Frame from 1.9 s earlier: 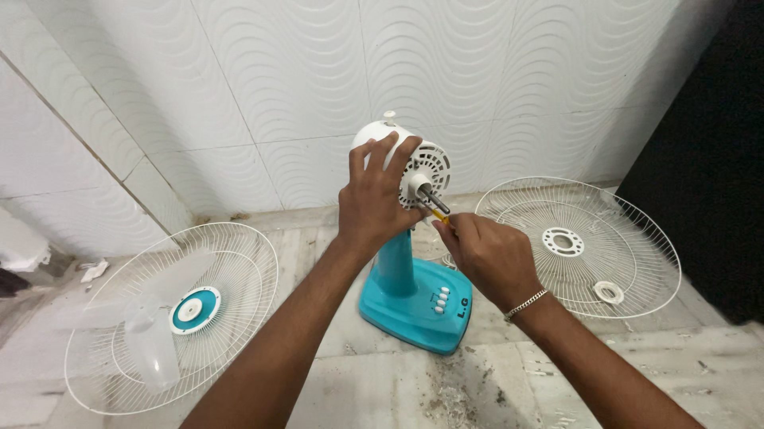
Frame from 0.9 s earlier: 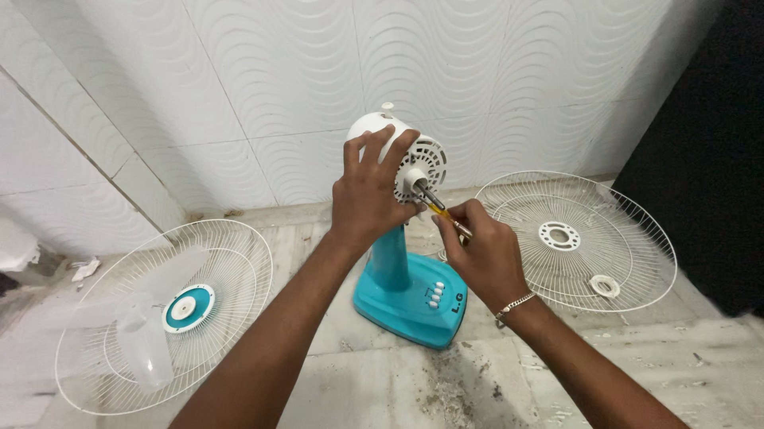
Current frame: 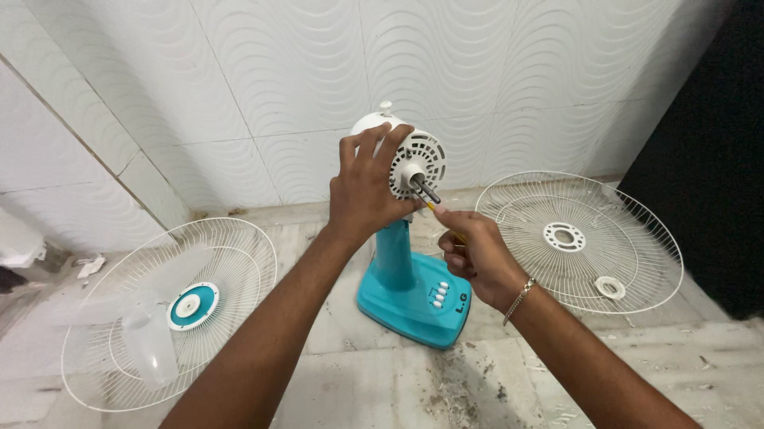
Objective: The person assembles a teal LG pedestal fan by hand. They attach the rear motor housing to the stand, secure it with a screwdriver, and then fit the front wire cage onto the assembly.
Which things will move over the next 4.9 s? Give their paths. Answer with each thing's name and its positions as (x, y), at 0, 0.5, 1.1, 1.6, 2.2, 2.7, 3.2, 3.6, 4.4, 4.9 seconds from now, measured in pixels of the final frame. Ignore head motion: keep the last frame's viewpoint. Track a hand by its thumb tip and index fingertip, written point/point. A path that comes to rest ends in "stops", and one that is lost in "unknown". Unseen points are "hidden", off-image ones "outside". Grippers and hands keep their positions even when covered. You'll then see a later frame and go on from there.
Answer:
yellow-handled screwdriver: (446, 220) (445, 221) (445, 218) (444, 216) (441, 216) (437, 212) (437, 217) (437, 219) (545, 338) (550, 345)
left hand: (418, 207)/(411, 130) (420, 207)/(410, 125) (420, 209)/(410, 128) (420, 210)/(409, 128) (419, 209)/(410, 130) (418, 207)/(407, 126) (417, 206)/(408, 128) (417, 207)/(408, 128) (414, 208)/(403, 128) (421, 214)/(394, 133)
right hand: (443, 213)/(452, 228) (434, 222)/(449, 220) (437, 223)/(450, 219) (438, 221)/(450, 220) (430, 220)/(448, 223) (433, 207)/(440, 221) (443, 204)/(436, 219) (448, 211)/(432, 222) (540, 339)/(553, 342) (508, 289)/(522, 277)

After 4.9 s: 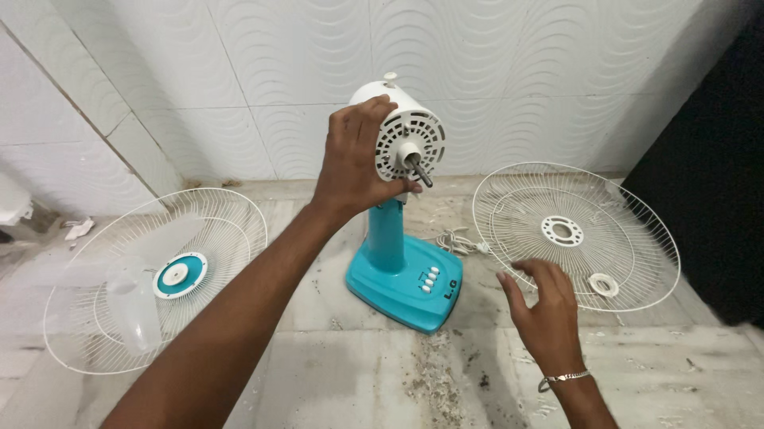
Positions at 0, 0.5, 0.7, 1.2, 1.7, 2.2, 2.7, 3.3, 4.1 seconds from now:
teal fan body with white motor housing: (386, 224) (383, 226) (381, 231) (382, 228) (385, 229) (381, 229) (387, 237) (392, 245) (412, 238)
left hand: (417, 195)/(393, 106) (414, 184)/(393, 108) (413, 188)/(393, 108) (417, 181)/(384, 96) (397, 172)/(362, 89) (410, 182)/(363, 98) (408, 143)/(363, 98) (407, 167)/(373, 103) (417, 166)/(381, 97)
right hand: (501, 277)/(516, 266) (414, 186)/(430, 185) (412, 187)/(434, 191) (411, 177)/(429, 167) (489, 327)/(517, 307) (455, 310)/(455, 313) (437, 333)/(433, 350) (469, 340)/(483, 365) (689, 346)/(693, 341)

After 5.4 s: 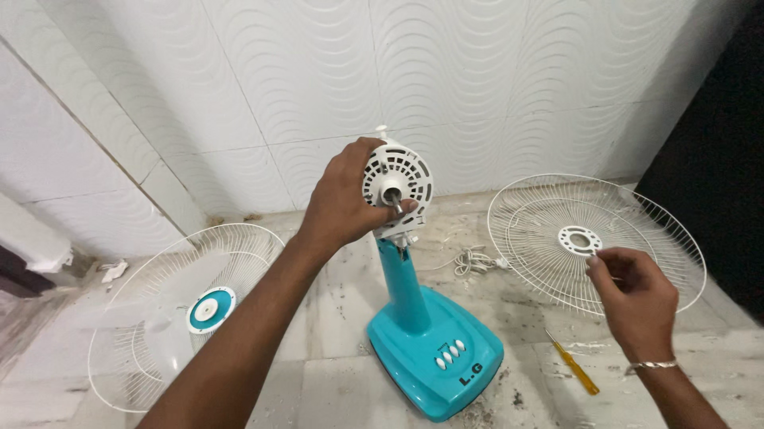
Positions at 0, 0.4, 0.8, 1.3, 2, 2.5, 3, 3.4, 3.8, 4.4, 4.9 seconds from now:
yellow-handled screwdriver: (573, 365) (573, 365) (573, 365) (573, 365) (573, 365) (573, 365) (573, 365) (573, 365) (573, 365) (559, 349) (560, 351)
small metal screw: (593, 254) (463, 199) (408, 189) (399, 186) (393, 186) (390, 185) (387, 186) (406, 193) stops
right hand: (592, 265)/(599, 257) (472, 209)/(475, 195) (423, 195)/(426, 184) (416, 191)/(420, 182) (412, 192)/(417, 183) (413, 189)/(420, 182) (412, 190)/(417, 184) (459, 216)/(461, 202) (543, 301)/(547, 291) (560, 355)/(576, 346) (559, 361)/(574, 356)

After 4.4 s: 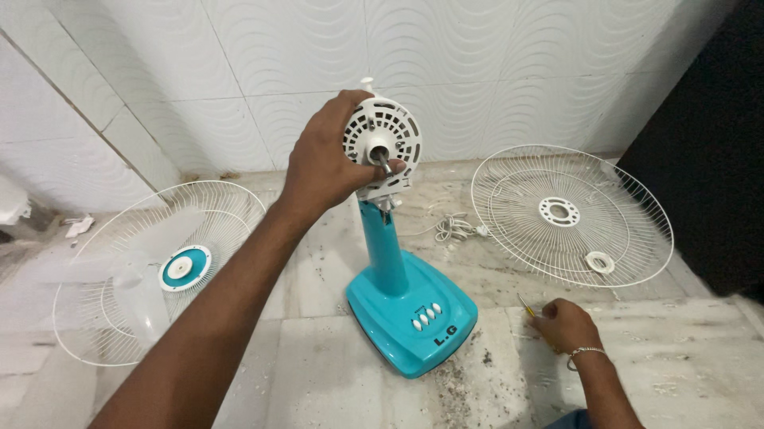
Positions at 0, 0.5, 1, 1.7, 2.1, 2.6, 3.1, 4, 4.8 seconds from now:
yellow-handled screwdriver: (532, 313) (533, 315) (533, 277) (506, 185) (451, 197) (446, 201) (446, 204) (472, 191) (454, 183)
left hand: (401, 169)/(368, 98) (405, 169)/(372, 103) (405, 171)/(372, 94) (405, 174)/(373, 104) (407, 180)/(375, 104) (406, 183)/(377, 107) (409, 186)/(380, 110) (420, 185)/(390, 108) (415, 184)/(382, 108)
right hand: (533, 320)/(548, 312) (531, 325)/(546, 320) (535, 277)/(536, 270) (497, 191)/(506, 174) (442, 208)/(453, 182) (436, 216)/(442, 187) (437, 216)/(443, 188) (476, 195)/(475, 185) (459, 203)/(462, 185)

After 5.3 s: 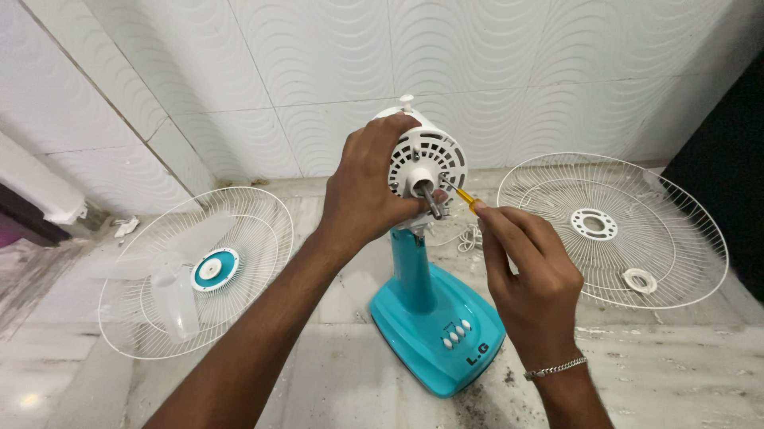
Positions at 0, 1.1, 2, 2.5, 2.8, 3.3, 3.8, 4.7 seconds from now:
teal fan body with white motor housing: (411, 257) (406, 260) (395, 272) (396, 273) (398, 270) (402, 264) (408, 260) (405, 258)
yellow-handled screwdriver: (477, 206) (475, 192) (457, 204) (455, 200) (458, 200) (509, 203) (489, 220) (470, 196)
left hand: (439, 203)/(414, 124) (437, 201)/(415, 122) (430, 205)/(410, 123) (433, 203)/(412, 121) (432, 200)/(413, 120) (436, 208)/(413, 120) (435, 200)/(402, 116) (435, 187)/(387, 113)
right hand: (482, 226)/(482, 205) (485, 221)/(482, 197) (463, 230)/(459, 198) (469, 230)/(465, 203) (454, 216)/(469, 204) (501, 196)/(496, 195) (484, 232)/(491, 208) (473, 212)/(476, 196)

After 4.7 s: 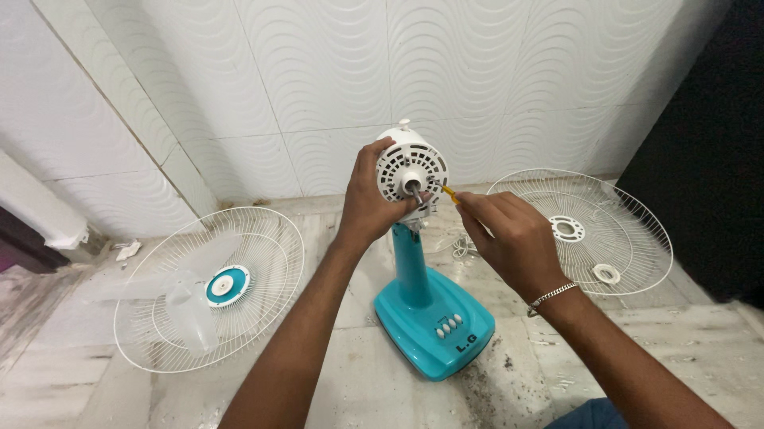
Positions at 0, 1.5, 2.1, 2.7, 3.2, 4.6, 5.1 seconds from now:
yellow-handled screwdriver: (457, 200) (450, 194) (460, 194) (474, 203) (477, 205) (449, 197) (469, 197)
right hand: (460, 212)/(462, 200) (461, 213)/(457, 198) (451, 202)/(471, 200) (465, 205)/(469, 196) (475, 217)/(476, 194) (448, 213)/(459, 201) (462, 203)/(471, 192)

